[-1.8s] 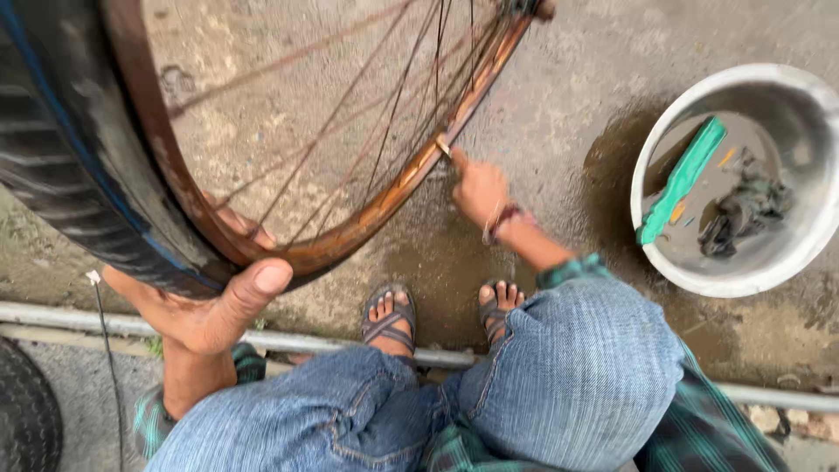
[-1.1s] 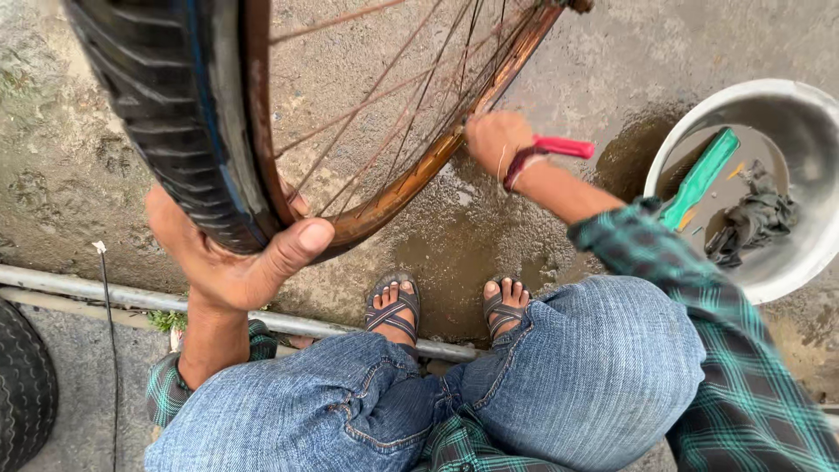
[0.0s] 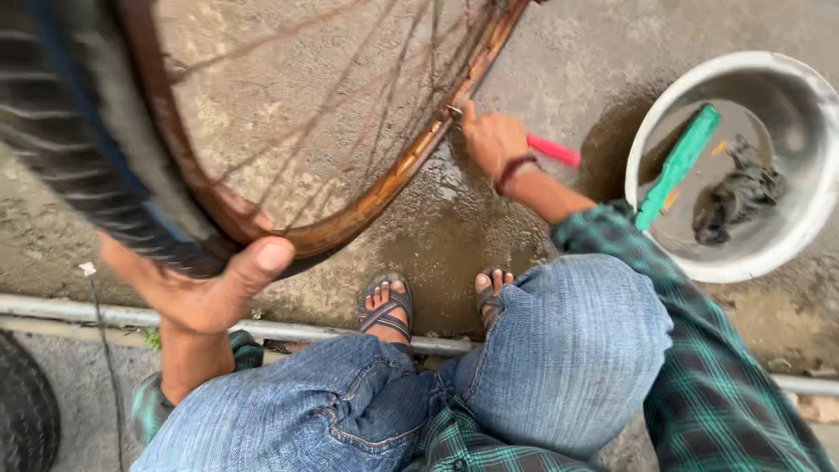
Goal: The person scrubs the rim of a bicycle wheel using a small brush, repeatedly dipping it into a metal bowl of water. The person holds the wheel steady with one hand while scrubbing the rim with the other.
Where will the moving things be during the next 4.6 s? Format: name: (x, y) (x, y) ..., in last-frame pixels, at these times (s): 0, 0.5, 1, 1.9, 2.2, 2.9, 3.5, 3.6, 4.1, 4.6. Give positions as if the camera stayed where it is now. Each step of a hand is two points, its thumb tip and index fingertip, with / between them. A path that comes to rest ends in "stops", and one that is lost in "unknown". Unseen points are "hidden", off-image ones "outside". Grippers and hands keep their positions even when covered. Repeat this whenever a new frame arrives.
bicycle front wheel with rusty rim: (262, 111) (259, 130) (278, 122) (285, 118) (284, 121) (278, 119) (272, 123) (273, 120) (271, 121) (262, 130)
red-handled scraping tool: (524, 140) (530, 119) (524, 142) (512, 171) (504, 183) (475, 200) (507, 176) (498, 191) (485, 202) (499, 181)
left hand: (280, 241)/(232, 200) (297, 237)/(259, 214) (301, 240)/(262, 219) (260, 243)/(185, 196) (244, 239)/(154, 204) (191, 238)/(119, 201) (196, 237)/(143, 210) (195, 233)/(137, 204) (205, 219)/(136, 187) (204, 218)/(129, 175)
right hand: (471, 137)/(468, 116) (472, 127)/(479, 131) (473, 129)/(476, 124) (475, 155)/(471, 121) (470, 163)/(462, 126) (451, 182)/(446, 138) (467, 165)/(460, 134) (470, 166)/(454, 139) (452, 182)/(437, 136) (464, 162)/(452, 128)

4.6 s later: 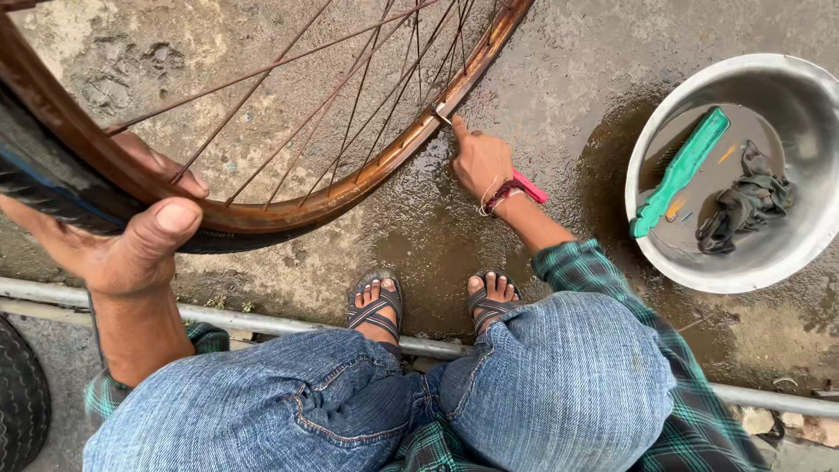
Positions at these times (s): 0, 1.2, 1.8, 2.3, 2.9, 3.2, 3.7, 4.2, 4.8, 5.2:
bicycle front wheel with rusty rim: (249, 105) (256, 60) (259, 76) (259, 52) (269, 40) (268, 28) (263, 29) (253, 59) (309, 65) (332, 59)
red-handled scraping tool: (505, 169) (523, 155) (527, 139) (520, 146) (522, 155) (506, 168) (505, 166) (529, 140) (543, 106) (537, 106)
left hand: (187, 195)/(107, 148) (216, 210)/(171, 177) (224, 211)/(167, 164) (205, 215)/(150, 167) (206, 213)/(131, 151) (211, 217)/(140, 158) (216, 216)/(147, 162) (252, 247)/(182, 173) (308, 269)/(277, 216) (315, 253)/(280, 214)
right hand: (469, 148)/(458, 112) (489, 133)/(482, 111) (483, 131)/(479, 107) (480, 136)/(478, 101) (488, 131)/(485, 95) (481, 141)/(472, 98) (478, 144)/(472, 101) (492, 125)/(478, 95) (485, 100)/(489, 101) (482, 93)/(490, 95)

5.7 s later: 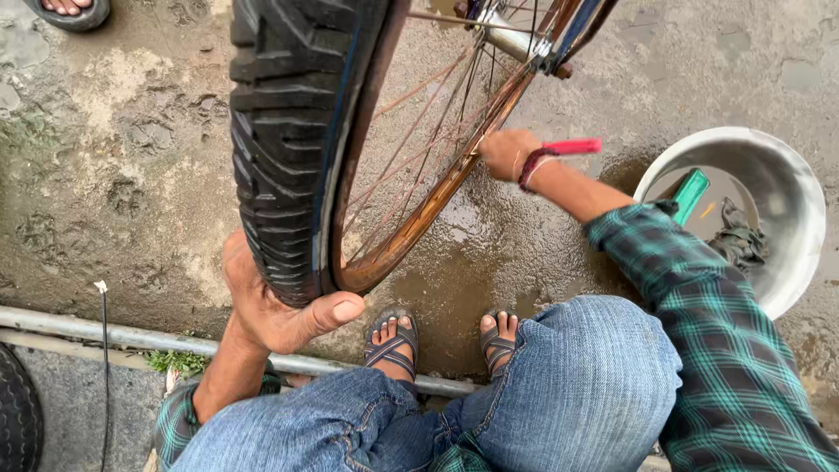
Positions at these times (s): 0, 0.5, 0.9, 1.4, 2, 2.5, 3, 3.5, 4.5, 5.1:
bicycle front wheel with rusty rim: (380, 131) (388, 134) (366, 135) (356, 158) (363, 187) (342, 192) (361, 189) (339, 157) (352, 152) (346, 162)
red-handled scraping tool: (540, 148) (535, 183) (530, 205) (626, 230) (468, 245) (496, 238) (463, 244) (457, 231) (497, 221) (498, 217)
left hand: (360, 303)/(324, 254) (369, 339)/(353, 275) (384, 305)/(365, 278) (329, 366)/(310, 243) (330, 256)/(216, 181) (302, 237)/(205, 169) (307, 226)/(195, 149) (275, 221)/(179, 155) (298, 222)/(193, 154) (296, 227)/(195, 156)
right hand: (497, 155)/(502, 157) (491, 179)/(484, 159) (486, 191)/(477, 178) (546, 239)/(550, 239) (446, 206)/(459, 232) (447, 199)/(459, 212) (450, 199)/(451, 212) (444, 197)/(448, 205) (455, 183)/(460, 187) (456, 179)/(464, 193)

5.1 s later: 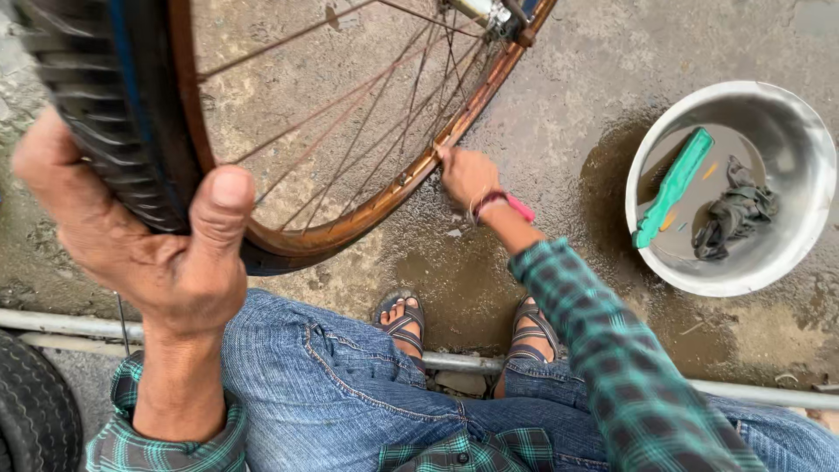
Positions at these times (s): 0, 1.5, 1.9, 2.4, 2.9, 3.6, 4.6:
bicycle front wheel with rusty rim: (288, 118) (315, 19) (299, 127) (283, 130) (300, 127) (302, 133) (290, 116)
red-handled scraping tool: (493, 187) (498, 174) (526, 167) (503, 185) (521, 135) (515, 144) (509, 186)
left hand: (242, 186)/(131, 120) (224, 194)/(128, 165) (233, 214)/(144, 154) (253, 190)/(132, 124) (271, 187)/(159, 120) (273, 191)/(152, 121) (252, 210)/(139, 148)
right hand: (447, 152)/(457, 166) (444, 157)/(447, 162) (472, 154)/(476, 152) (467, 159)/(465, 143) (469, 148)/(476, 150) (468, 144)/(477, 148) (469, 175)/(465, 169)

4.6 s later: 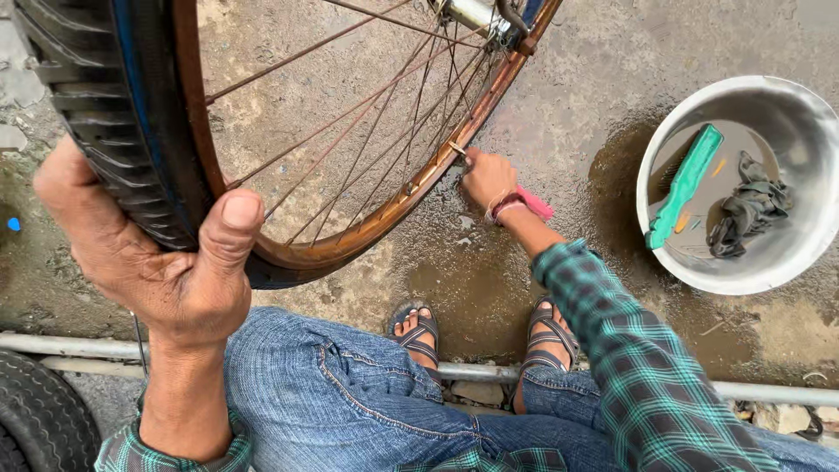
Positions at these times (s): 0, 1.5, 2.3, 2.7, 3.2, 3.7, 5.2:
bicycle front wheel with rusty rim: (288, 125) (297, 130) (307, 127) (297, 139) (310, 139) (310, 143) (320, 133)
red-handled scraping tool: (509, 186) (500, 211) (486, 221) (493, 201) (511, 191) (506, 197) (496, 208)
left hand: (256, 216)/(146, 161) (240, 207)/(157, 163) (239, 206)/(171, 157) (245, 220)/(173, 174) (254, 222)/(176, 170) (237, 213)/(201, 197) (236, 213)/(183, 180)
right hand: (469, 177)/(464, 171) (467, 185)/(467, 181) (457, 185)/(455, 176) (453, 196)/(452, 187) (468, 181)/(464, 172) (467, 189)/(466, 176) (466, 188)/(456, 172)

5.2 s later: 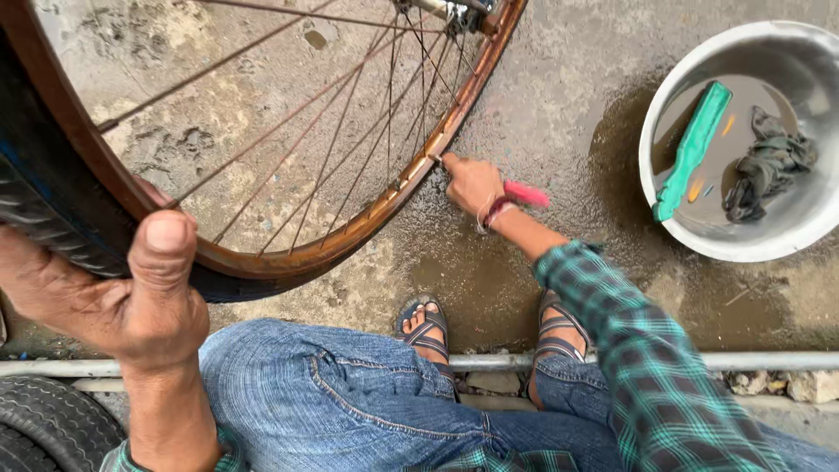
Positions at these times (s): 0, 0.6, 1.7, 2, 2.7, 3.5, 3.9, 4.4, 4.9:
bicycle front wheel with rusty rim: (256, 131) (245, 140) (355, 81) (364, 78) (311, 110) (237, 143) (245, 140) (283, 46) (394, 29)
red-handled scraping tool: (496, 185) (498, 174) (767, 227) (687, 196) (758, 164) (480, 145) (498, 180) (561, 183) (575, 167)
left hand: (174, 224)/(116, 197) (192, 225)/(78, 176) (256, 170)/(227, 130) (267, 159)/(239, 125) (196, 206)/(172, 180) (163, 237)/(81, 190) (185, 239)/(95, 187) (330, 255)/(304, 239) (368, 280)/(350, 260)
right hand: (462, 168)/(450, 151) (456, 164)/(455, 153) (736, 178)/(730, 167) (695, 170)/(707, 155) (745, 131)/(735, 131) (456, 168)/(452, 162) (468, 183)/(463, 186) (506, 196)/(513, 187) (497, 116)/(474, 38)

